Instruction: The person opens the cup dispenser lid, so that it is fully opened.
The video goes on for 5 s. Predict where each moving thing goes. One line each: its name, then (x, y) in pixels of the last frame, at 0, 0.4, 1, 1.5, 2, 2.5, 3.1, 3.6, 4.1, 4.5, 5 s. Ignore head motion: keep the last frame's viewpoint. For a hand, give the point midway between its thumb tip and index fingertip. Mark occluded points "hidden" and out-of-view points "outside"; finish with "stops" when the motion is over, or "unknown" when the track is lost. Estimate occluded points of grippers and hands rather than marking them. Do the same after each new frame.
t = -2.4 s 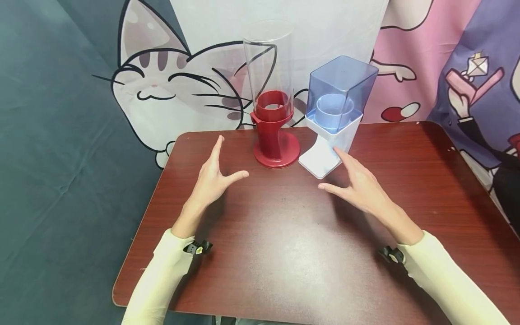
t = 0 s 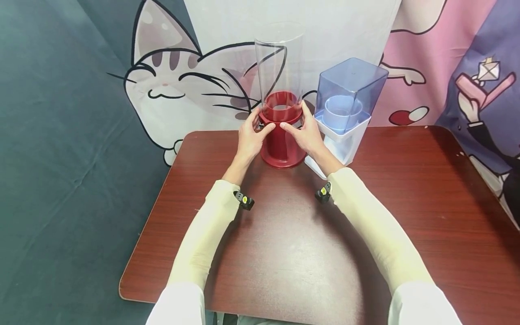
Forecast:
red cup dispenser base: (281, 132) (280, 134) (278, 138) (284, 148) (292, 166) (296, 179) (299, 185) stops
clear cylindrical dispenser lid: (279, 70) (276, 72) (273, 70) (281, 75) (293, 97) (298, 112) (303, 120) stops
left hand: (266, 114) (265, 115) (260, 119) (264, 130) (272, 148) (274, 161) (277, 167) (278, 169) (278, 166) (286, 163) (293, 167)
right hand: (291, 110) (289, 111) (286, 116) (296, 129) (309, 148) (318, 162) (324, 171) (325, 171) (320, 166) (312, 156) (310, 150)

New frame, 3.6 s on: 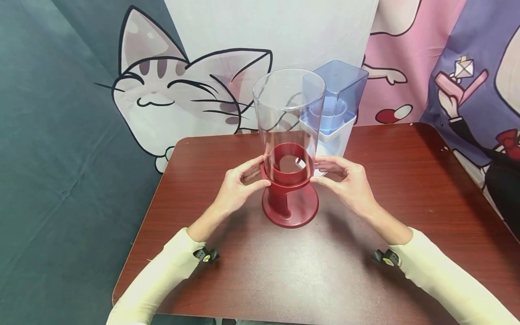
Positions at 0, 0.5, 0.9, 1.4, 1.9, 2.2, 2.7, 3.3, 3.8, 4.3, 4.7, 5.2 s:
left hand: (267, 171) (267, 168) (275, 164) (282, 168) stops
right hand: (314, 171) (308, 166) (300, 156) (297, 151) (296, 150) (298, 148) (295, 127) (294, 95) (290, 87) (289, 93) (292, 88) (292, 90)

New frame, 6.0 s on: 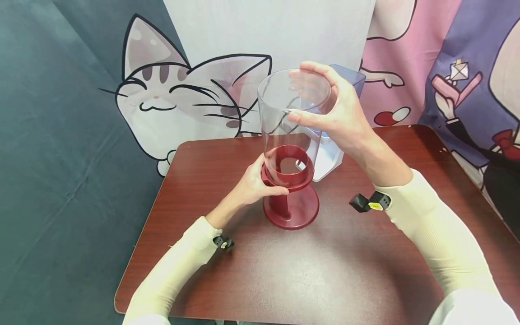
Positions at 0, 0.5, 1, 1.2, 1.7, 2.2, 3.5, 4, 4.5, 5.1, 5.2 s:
red cup dispenser base: (290, 189) (290, 189) (290, 189) (289, 188) (290, 188) (289, 188) (290, 188) (290, 188) (290, 188) (261, 174) (255, 172)
clear cylindrical dispenser lid: (292, 124) (297, 119) (306, 117) (314, 111) (339, 111) (366, 109) (390, 137) (394, 145) (392, 151) stops
left hand: (284, 170) (285, 170) (284, 171) (283, 169) (284, 169) (284, 169) (285, 169) (284, 170) (284, 168) (250, 154) (243, 152)
right hand: (295, 89) (302, 81) (315, 75) (324, 65) (355, 63) (388, 65) (410, 108) (414, 118) (409, 125) stops

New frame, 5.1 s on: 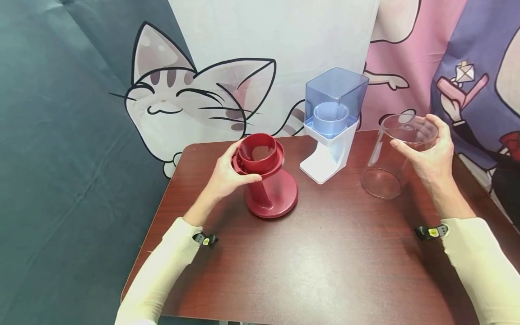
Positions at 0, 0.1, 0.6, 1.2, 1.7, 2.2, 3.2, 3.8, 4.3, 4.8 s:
red cup dispenser base: (265, 176) (259, 173) (236, 167) (228, 164) (227, 160) (228, 154) (231, 146) (233, 142) stops
clear cylindrical dispenser lid: (396, 155) (397, 155) (399, 151) (396, 147) (390, 141) (386, 135) (379, 127) (377, 123) stops
left hand: (254, 156) (247, 154) (224, 147) (215, 145) (215, 142) (216, 136) (215, 129) stops
right hand: (411, 129) (412, 129) (413, 125) (410, 120) (405, 115) (403, 108) (401, 100) (399, 100) (394, 100) (399, 98)

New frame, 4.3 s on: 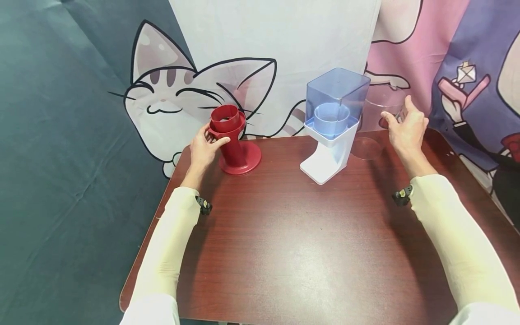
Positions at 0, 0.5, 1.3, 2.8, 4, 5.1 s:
white cup dispenser with blue square lid: (332, 125) (332, 125) (332, 125) (332, 125) (330, 127) (300, 155)
left hand: (219, 129) (220, 130) (212, 120) (308, 131) (313, 131) (279, 161)
right hand: (396, 101) (401, 99) (365, 111) (346, 119) (346, 121) (320, 157)

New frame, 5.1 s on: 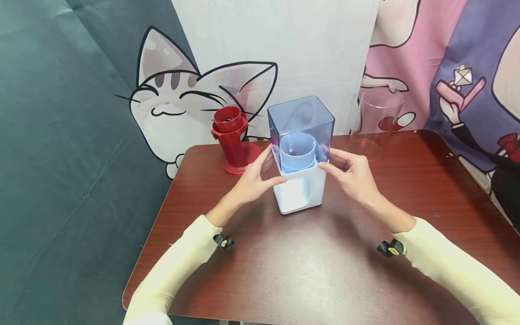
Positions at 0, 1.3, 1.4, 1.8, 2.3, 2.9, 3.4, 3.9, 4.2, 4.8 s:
left hand: (280, 161) (273, 168) (273, 169) (272, 166) (261, 142) (263, 111) (280, 103) (292, 105) (296, 109) (298, 116)
right hand: (320, 157) (316, 170) (316, 170) (315, 167) (309, 162) (303, 160) stops

